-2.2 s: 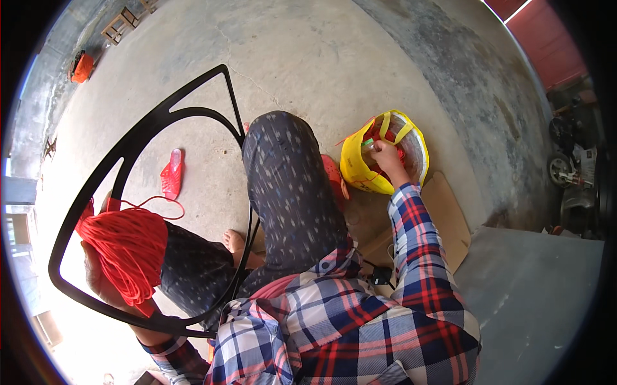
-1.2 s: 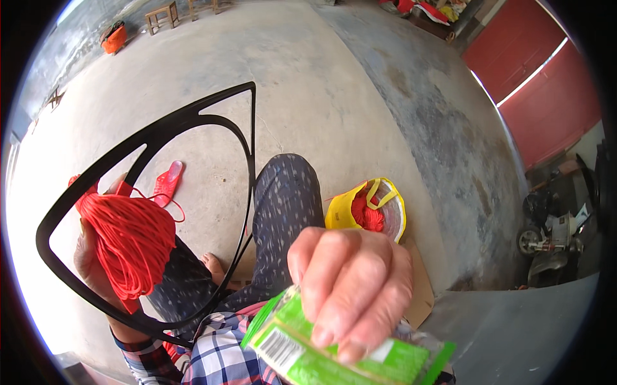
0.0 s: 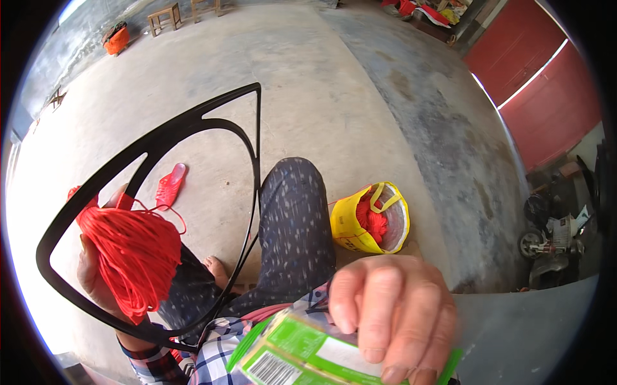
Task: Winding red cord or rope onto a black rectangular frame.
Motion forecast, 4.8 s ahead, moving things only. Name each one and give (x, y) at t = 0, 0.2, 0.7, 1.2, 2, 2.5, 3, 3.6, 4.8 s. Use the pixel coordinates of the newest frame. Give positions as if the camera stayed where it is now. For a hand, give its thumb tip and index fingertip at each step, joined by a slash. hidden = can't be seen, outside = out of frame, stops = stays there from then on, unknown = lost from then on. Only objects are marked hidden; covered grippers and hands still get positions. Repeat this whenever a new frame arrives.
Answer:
black plastic frame: (179, 128) (179, 129) (179, 126) (178, 126) (166, 123) (177, 126) (179, 129) (162, 129) (134, 137)
red cord bundle: (133, 252) (132, 253) (129, 252) (131, 255) (114, 245) (119, 245) (131, 253) (127, 251) (122, 225)
green cracker wrapper: (333, 356) (344, 356) (364, 344) (313, 187) (379, 186) (366, 200) (367, 214) hidden hidden
square yellow cracker: hidden hidden hidden outside outside outside outside (318, 361) (226, 248)
left hand: (74, 240)/(107, 194) (81, 238)/(104, 192) (78, 244)/(101, 198) (76, 246)/(106, 195) (72, 243)/(86, 205) (83, 232)/(97, 197) (78, 243)/(110, 193) (72, 242)/(89, 192) (74, 199)/(111, 169)
right hand: outside (423, 376)/(425, 373) (407, 334)/(405, 327) (358, 158)/(351, 158) (389, 180)/(387, 178) (365, 197)/(363, 189) (349, 350)/(317, 291) (286, 335)/(301, 339) (197, 279)/(194, 234)

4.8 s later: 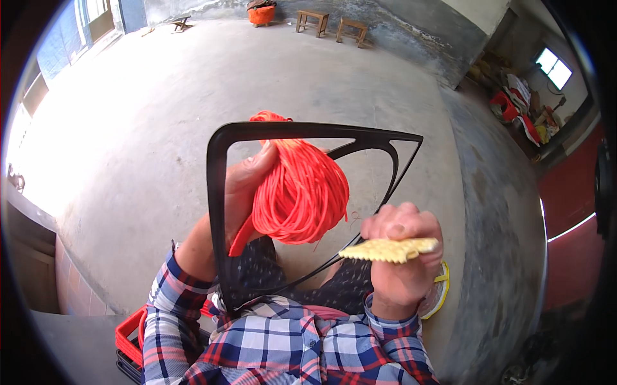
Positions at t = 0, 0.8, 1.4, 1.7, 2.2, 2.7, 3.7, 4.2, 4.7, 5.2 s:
black plastic frame: (362, 138) (366, 139) (372, 140) (371, 139) (377, 143) (391, 183) (308, 119) (312, 118) (364, 130) (372, 134)
red cord bundle: (299, 188) (308, 188) (314, 186) (312, 185) (315, 192) (343, 223) (423, 279) (401, 240) (333, 222) (316, 199)
square yellow cracker: (388, 250) (353, 293) (351, 344) (351, 352) (382, 379) (387, 368) (387, 368) (387, 368) hidden hidden
left hand: (264, 136)/(309, 139) (282, 139)/(317, 144) (291, 138)/(321, 141) (288, 132)/(318, 133) (287, 139)/(327, 142) (305, 160)/(318, 153) (240, 154)/(268, 142) (235, 155)/(263, 142) (258, 126)/(333, 155) (292, 149)/(316, 145)
right hand: (399, 260)/(399, 233) (351, 286)/(375, 281) (365, 333)/(376, 346) (365, 342)/(368, 354) (445, 309)/(441, 305) (357, 139)/(323, 146) (481, 261)/(451, 262) (423, 205)/(406, 209) (333, 209)/(340, 166) (395, 351)/(407, 323)

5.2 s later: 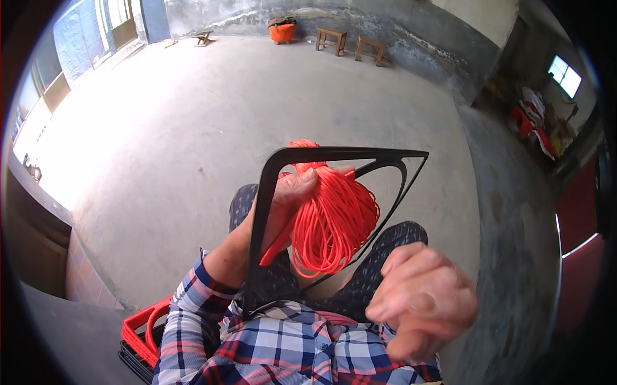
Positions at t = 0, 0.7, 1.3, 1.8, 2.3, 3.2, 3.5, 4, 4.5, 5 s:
black plastic frame: (380, 156) (386, 162) (399, 189) (369, 149) (351, 141) (384, 157) (390, 162) (333, 137) (366, 150) (380, 160)
red cord bundle: (331, 212) (328, 221) (357, 163) (420, 264) (393, 249) (387, 303) (379, 310) (408, 216) (361, 243) (334, 217)
left hand: (311, 169)/(332, 165) (305, 173)/(343, 170) (299, 173)/(368, 196) (302, 182)/(328, 163) (290, 180)/(312, 162) (315, 197)/(341, 173) (321, 203)/(343, 181) (271, 175)/(294, 159) (288, 160)/(329, 166) (343, 195)/(362, 179)
right hand: (387, 338)/(396, 313) (437, 238)/(425, 240) (400, 142)/(384, 135) (484, 239)/(456, 234) (435, 221)/(411, 214) (438, 384)/(451, 306) outside/(451, 330) (447, 211)/(431, 201) (377, 233)/(376, 179) (363, 194)/(366, 186)

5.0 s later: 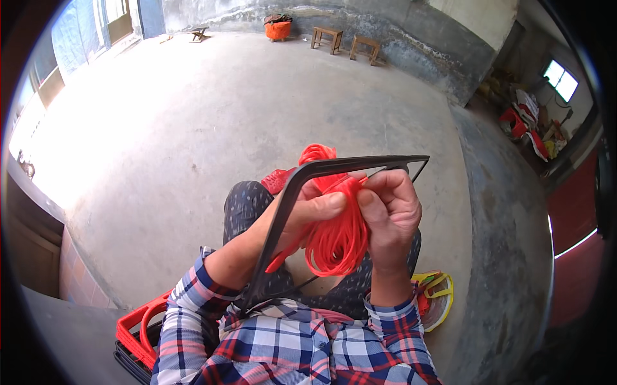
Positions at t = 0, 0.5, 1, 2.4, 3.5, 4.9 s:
black plastic frame: (382, 162) (390, 208) (383, 156) (385, 160) (375, 154) (400, 208)
red cord bundle: (335, 217) (342, 207) (369, 231) (323, 216) (392, 244) (369, 178)
left hand: (346, 195)/(362, 179) (282, 175)/(321, 180) (300, 175)/(334, 172) (315, 185)/(347, 175) (309, 179)/(338, 165) (301, 178)/(367, 211)
right hand: (365, 194)/(367, 187) (370, 153)/(336, 150) (397, 210)/(379, 187) (387, 206)/(376, 189) (434, 234)/(399, 219) (401, 130)/(361, 123)

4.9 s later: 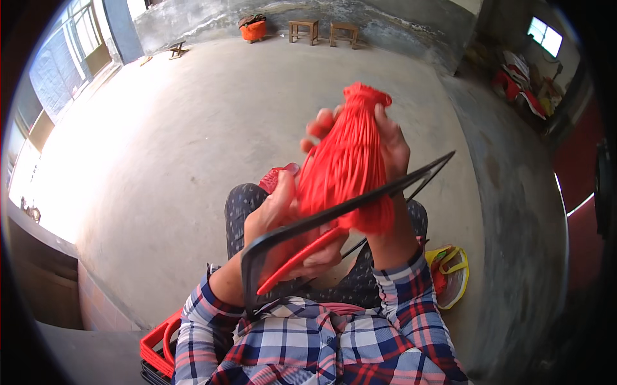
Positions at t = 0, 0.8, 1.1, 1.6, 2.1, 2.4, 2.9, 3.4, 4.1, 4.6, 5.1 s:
black plastic frame: (388, 191) (334, 131) (339, 136) (342, 138) (352, 139) (355, 148) (390, 189) (391, 156) (332, 132) (311, 126) (363, 137)
red cord bundle: (351, 164) (405, 219) (340, 266) (348, 260) (346, 224) (331, 208) (335, 208) (381, 179) (358, 247) (416, 216) (322, 214)
left hand: (280, 175)/(353, 198) (268, 171)/(296, 152) (272, 177)/(305, 152) (273, 172)/(303, 150) (284, 164)/(316, 159) (321, 175)/(346, 165) (277, 174)/(355, 198) (300, 177)/(350, 177) (271, 173)/(302, 147) (245, 166)/(275, 144) (255, 140)/(325, 148)
right hand: (377, 108)/(331, 109) (437, 182)/(402, 174) (353, 279)/(330, 241) (378, 259)/(338, 235) (363, 225)/(353, 175) (332, 178)/(350, 162) (363, 142)/(320, 140) (393, 146)/(379, 144) (401, 235)/(358, 209) (455, 193)/(433, 178) (330, 204)/(338, 164)

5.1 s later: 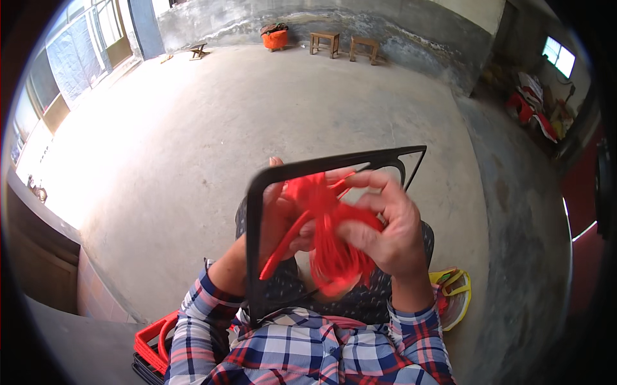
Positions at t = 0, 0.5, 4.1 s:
black plastic frame: (378, 158) (389, 233) (348, 145)
red cord bundle: (333, 229) (357, 251) (438, 250)
left hand: (275, 153)/(341, 165) (331, 218)/(352, 195) (282, 160)/(322, 159)
right hand: (342, 220)/(352, 181) (391, 182)/(347, 176) (485, 219)/(458, 223)

